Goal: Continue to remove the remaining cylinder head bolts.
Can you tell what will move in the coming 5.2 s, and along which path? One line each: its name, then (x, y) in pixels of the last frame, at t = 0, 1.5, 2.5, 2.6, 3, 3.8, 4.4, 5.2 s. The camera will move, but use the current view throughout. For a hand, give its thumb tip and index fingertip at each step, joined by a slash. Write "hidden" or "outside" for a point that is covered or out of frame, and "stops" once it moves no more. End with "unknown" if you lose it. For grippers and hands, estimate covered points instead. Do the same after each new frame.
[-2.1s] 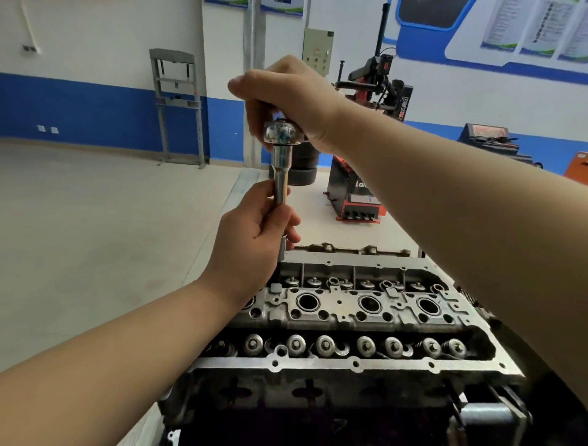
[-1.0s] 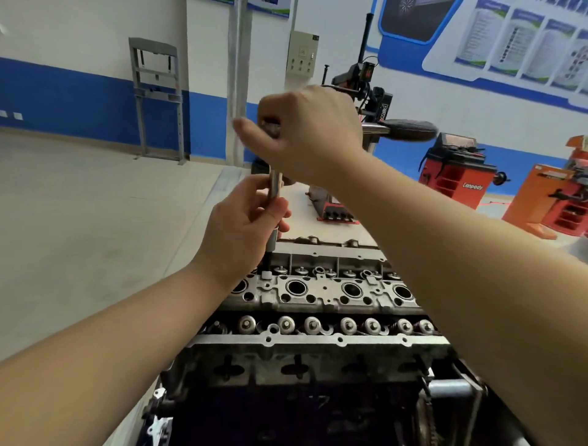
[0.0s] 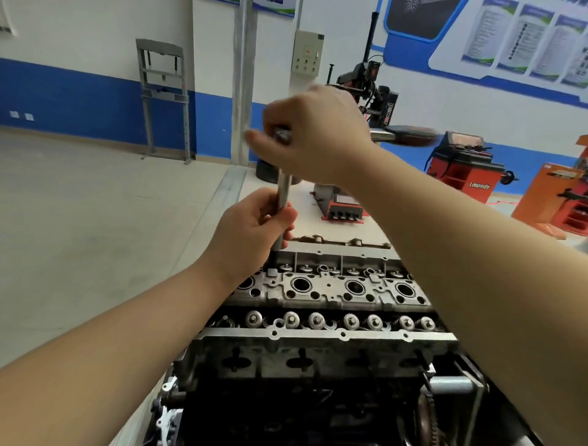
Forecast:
chrome ratchet wrench with black and red grip: (358, 134) (388, 149) (384, 139) (348, 131) (387, 150) (390, 161) stops
left hand: (289, 209)/(291, 212) (285, 204)/(291, 209) (294, 192)/(291, 212) (316, 192)/(296, 218) (309, 196)/(298, 223) (223, 233)/(228, 247) (218, 230)/(222, 240) (219, 230)/(227, 239)
right hand: (248, 121)/(287, 146) (241, 118)/(288, 136) (239, 127)/(284, 134) (263, 123)/(290, 140) (247, 121)/(286, 134) (337, 299)/(336, 297) (476, 314)/(465, 294) (467, 279)/(474, 257)

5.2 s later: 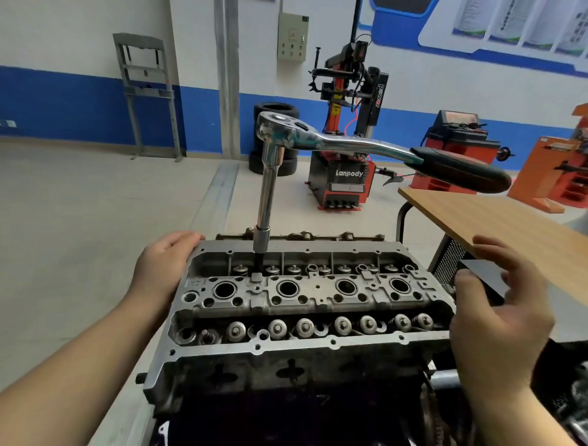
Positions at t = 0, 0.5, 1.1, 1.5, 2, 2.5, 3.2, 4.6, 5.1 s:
chrome ratchet wrench with black and red grip: (375, 148) (362, 136) (335, 125) (377, 140) (385, 134) (379, 132) (317, 120) (324, 118) (361, 121)
left hand: (198, 233)/(207, 243) (265, 150)/(288, 175) (260, 176)/(281, 183) (264, 178)/(276, 183) (258, 194)/(268, 187) (265, 202)/(269, 196) (271, 200)/(273, 191) (257, 197)/(275, 199) (262, 201)/(274, 203)
right hand: (464, 271)/(470, 248) (213, 54)/(267, 114) (213, 108)/(254, 134) (220, 108)/(285, 132) (215, 109)/(278, 126) (201, 116)/(275, 134) (230, 98)/(261, 132) (234, 105)/(262, 137) (232, 110)/(270, 128)

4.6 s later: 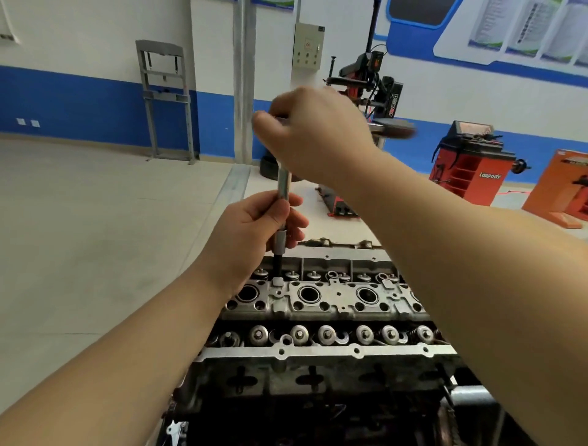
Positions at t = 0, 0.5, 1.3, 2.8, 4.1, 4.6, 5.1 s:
chrome ratchet wrench with black and red grip: (349, 127) (379, 132) (311, 125) (379, 128) (406, 132) (384, 145) (514, 223)
left hand: (282, 203)/(299, 205) (287, 206)/(299, 209) (286, 198)/(308, 199) (290, 205)/(300, 204) (291, 202)/(290, 222) (307, 181)/(299, 219) (310, 182)/(303, 220)
right hand: (267, 113)/(292, 145) (264, 118)/(300, 136) (272, 104)/(289, 140) (276, 116)/(299, 135) (233, 121)/(282, 137) (297, 111)/(321, 149) (421, 165)/(440, 195)

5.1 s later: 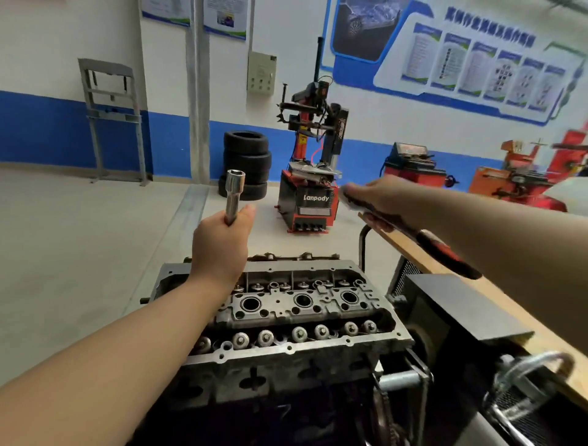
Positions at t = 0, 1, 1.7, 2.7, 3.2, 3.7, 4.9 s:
chrome ratchet wrench with black and red grip: (409, 232) (460, 297) stops
left hand: (249, 204)/(244, 238) (257, 197)/(255, 233) (220, 265)/(236, 249) (228, 262)/(242, 253) (224, 260)/(239, 251) (224, 262)/(238, 251) (231, 259)/(232, 244)
right hand: (344, 187)/(362, 211) (314, 248)/(311, 238) (220, 225)/(228, 234) (234, 171)/(216, 190) (228, 213)/(222, 209) (227, 211)/(224, 211) (224, 208)/(233, 203)

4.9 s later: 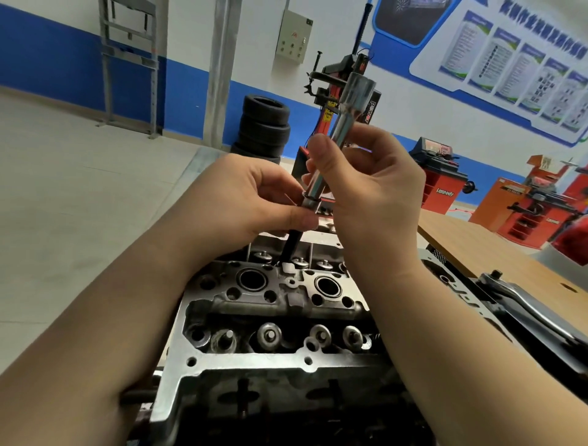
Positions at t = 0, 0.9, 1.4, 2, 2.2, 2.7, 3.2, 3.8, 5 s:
chrome extension bar with black bit socket: (323, 168) (321, 164) (321, 162) (319, 165) (319, 166) (325, 166) (321, 165) (323, 164) (313, 161)
left hand: (311, 220)/(312, 200) (309, 231)/(323, 206) (308, 215)/(329, 206) (309, 212)/(323, 201) (305, 220)/(320, 205) (297, 219)/(323, 206) (310, 218)/(325, 201) (307, 216)/(326, 200) (307, 212)/(323, 198)
right hand: (320, 142)/(329, 139) (335, 134)/(315, 153) (323, 142)/(317, 156) (328, 134)/(316, 144) (331, 127)/(317, 125) (356, 68)/(327, 110) (349, 89)/(316, 92) (368, 80)/(315, 90) (355, 64)/(308, 93)

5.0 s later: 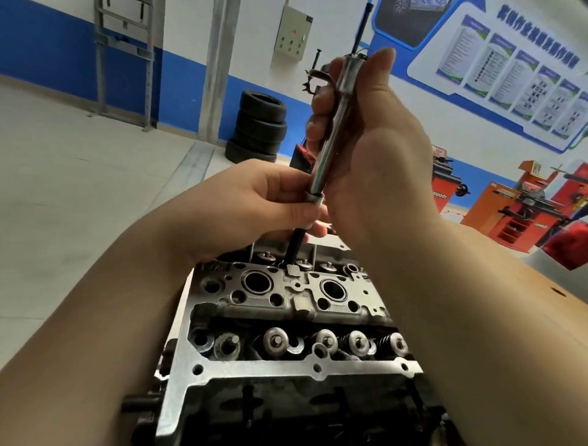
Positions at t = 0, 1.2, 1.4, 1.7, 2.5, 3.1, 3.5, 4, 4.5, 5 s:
left hand: (316, 213)/(330, 199) (309, 218)/(325, 202) (320, 229)/(314, 205) (315, 215)/(329, 199) (327, 219)/(329, 191) (320, 206)/(336, 188) (325, 211)/(334, 184) (323, 214)/(330, 194) (325, 214)/(331, 191) (321, 212)/(338, 193)
right hand: (372, 62)/(321, 90) (351, 65)/(317, 78) (339, 78)/(343, 102) (358, 78)/(329, 94) (330, 101)/(332, 104) (346, 112)/(334, 100) (333, 117)/(337, 110) (327, 124)/(328, 117) (330, 132)/(324, 116) (346, 137)/(345, 111)

